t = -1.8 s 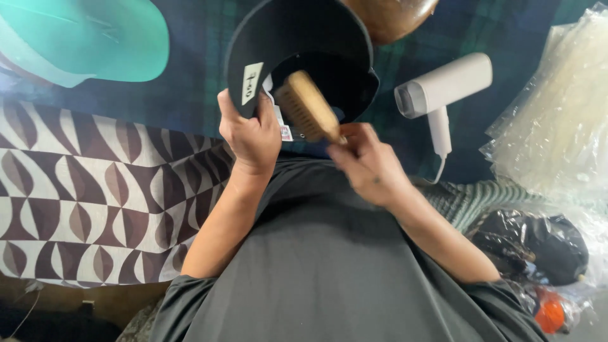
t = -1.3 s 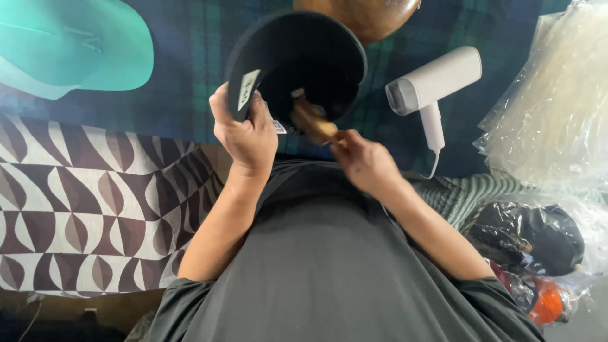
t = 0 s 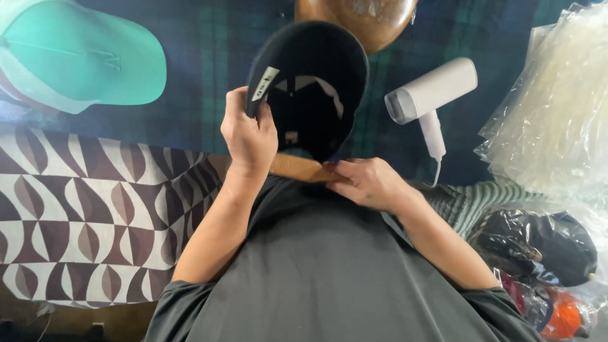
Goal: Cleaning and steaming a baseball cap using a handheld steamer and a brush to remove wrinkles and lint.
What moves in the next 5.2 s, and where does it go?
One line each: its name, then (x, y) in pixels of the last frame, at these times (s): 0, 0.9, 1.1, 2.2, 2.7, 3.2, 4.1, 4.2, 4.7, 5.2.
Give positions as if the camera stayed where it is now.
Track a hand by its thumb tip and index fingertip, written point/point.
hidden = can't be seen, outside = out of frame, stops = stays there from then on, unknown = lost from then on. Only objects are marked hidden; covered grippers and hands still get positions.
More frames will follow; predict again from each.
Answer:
black embroidered baseball cap: (309, 90) (326, 144) (324, 156) outside outside outside outside outside (356, 8) (351, 73)
wooden bristle brush: (304, 170) (390, 112) (397, 114) outside (519, 30) (285, 105) (282, 89) stops
left hand: (258, 99)/(255, 91) (291, 160)/(274, 147) (276, 174)/(266, 159) (302, 11)/(323, 4) (302, 27)/(291, 8) (300, 26)/(286, 1) (290, 22)/(286, 8) outside outside (292, 25)/(300, 16)
right hand: (329, 185)/(338, 179) (387, 141)/(356, 140) (394, 141)/(359, 140) (428, 1)/outside (446, 69)/(441, 88) (277, 127)/(283, 104) outside outside (391, 9)/outside (405, 49)/(408, 23)

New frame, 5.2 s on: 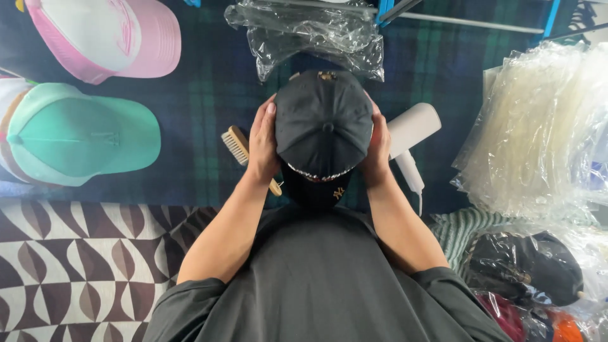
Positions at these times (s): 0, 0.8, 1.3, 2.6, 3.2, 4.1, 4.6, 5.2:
black embroidered baseball cap: (323, 136) (319, 144) (318, 139) (320, 153) (318, 139) stops
white handheld steamer: (409, 130) (409, 130) (409, 130) (409, 130) (409, 130) (402, 133) (444, 146) (137, 196)
left hand: (269, 100)/(275, 89) (271, 109)/(280, 93) (279, 166)/(281, 163) (297, 100)/(305, 78) (294, 69)/(297, 49) (257, 156)/(257, 141) (356, 229)/(356, 204) (185, 232)/(189, 219)
right hand: (371, 106)/(371, 83) (371, 116)/(355, 101) (345, 172)/(349, 162) (377, 113)/(375, 88) (365, 95)/(351, 76) (393, 174)/(419, 151) (396, 190)/(429, 176) (335, 174)/(344, 154)

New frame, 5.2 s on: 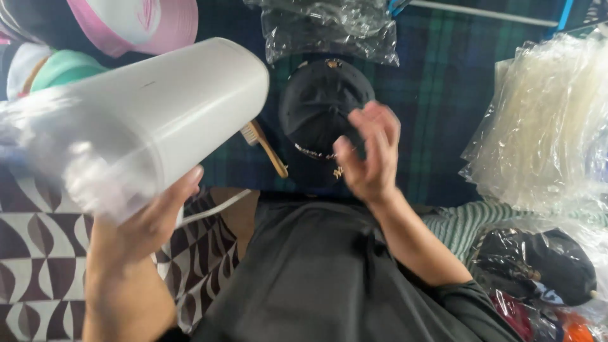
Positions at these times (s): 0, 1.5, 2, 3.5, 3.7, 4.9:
white handheld steamer: (147, 128) (359, 36) (383, 36) (286, 59) (262, 29) (267, 55)
left hand: (191, 182)/(196, 165) (330, 88)/(306, 62) (338, 85)/(329, 55) (281, 113)/(258, 85) (261, 62)/(243, 57) (269, 109)/(246, 96)
right hand: (342, 138)/(353, 117) (369, 111)/(377, 89) (369, 112)/(378, 93) (368, 111)/(379, 87) stops

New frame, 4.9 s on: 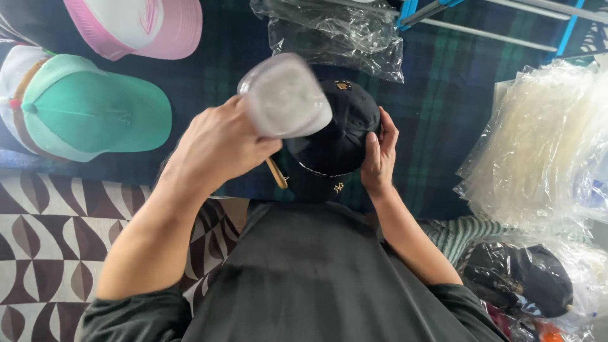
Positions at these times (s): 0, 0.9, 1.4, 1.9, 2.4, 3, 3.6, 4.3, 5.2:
black embroidered baseball cap: (337, 138) (331, 136) (331, 137) (338, 151) (334, 118) (338, 142) (338, 142) (328, 138) (334, 129)
white handheld steamer: (285, 97) (239, 131) (244, 154) (310, 112) (314, 174) (246, 197) (451, 136) (367, 81) (430, 71)
left hand: (279, 139)/(255, 123) (240, 157)/(238, 149) (254, 175)/(255, 183) (296, 157)/(275, 137) (286, 199)/(280, 191) (262, 201)/(248, 203) (330, 115)/(331, 93) (317, 65)/(331, 78) (318, 64)/(335, 78)
right hand: (371, 135)/(383, 112) (374, 132)/(385, 107) (376, 133)/(387, 109) (374, 132)/(384, 108) (374, 132)/(382, 108) (382, 158)/(389, 143) (435, 172)/(427, 171) (383, 126)/(405, 97) (444, 89)/(448, 117)

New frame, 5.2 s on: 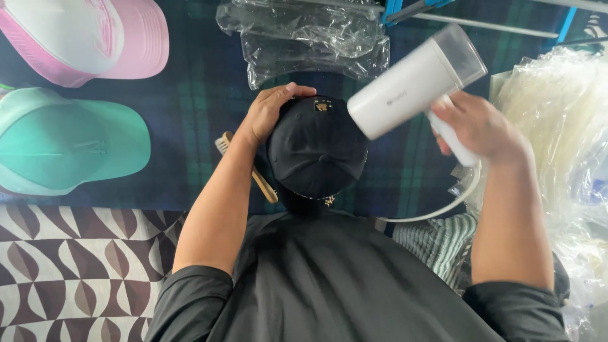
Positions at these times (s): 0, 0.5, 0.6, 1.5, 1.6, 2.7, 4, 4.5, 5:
white handheld steamer: (416, 84) (374, 51) (377, 51) (401, 132) (421, 155) (359, 120) (403, 76) (408, 169) (401, 140)
right hand: (432, 104)/(438, 132) (400, 65)/(395, 63) (401, 60)/(400, 76) (413, 147)/(400, 163) (427, 177)/(412, 184) (371, 165)/(393, 122) (421, 90)/(425, 100) (413, 187)/(394, 199) (410, 157)/(390, 175)

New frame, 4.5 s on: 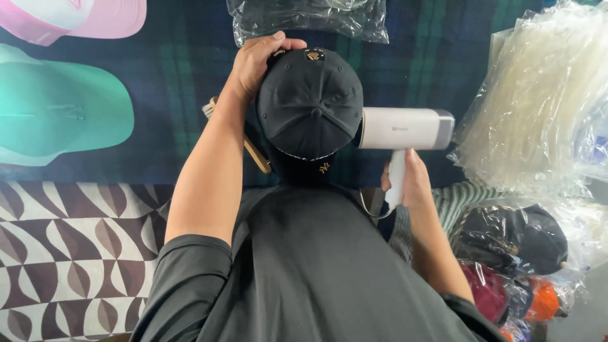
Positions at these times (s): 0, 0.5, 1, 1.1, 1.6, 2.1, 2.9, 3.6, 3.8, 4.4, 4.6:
white handheld steamer: (405, 129) (397, 100) (395, 148) (388, 143) (384, 157) (369, 192) (302, 180) (415, 32) (417, 42) (402, 90) (394, 138)
left hand: (282, 35)/(303, 46) (283, 37)/(303, 47) (282, 42)/(295, 57) (288, 53)/(296, 60) (286, 42)/(288, 45) (285, 35)/(303, 45) stops
right hand: (410, 148)/(391, 163) (407, 117)/(387, 138) (382, 181)/(407, 161) (379, 169)/(393, 159) (373, 192)/(400, 174) (371, 212)/(387, 189) (343, 210)/(337, 160) (425, 63)/(428, 46) (430, 61)/(424, 84) (413, 109)/(398, 123) (397, 155)/(380, 169)

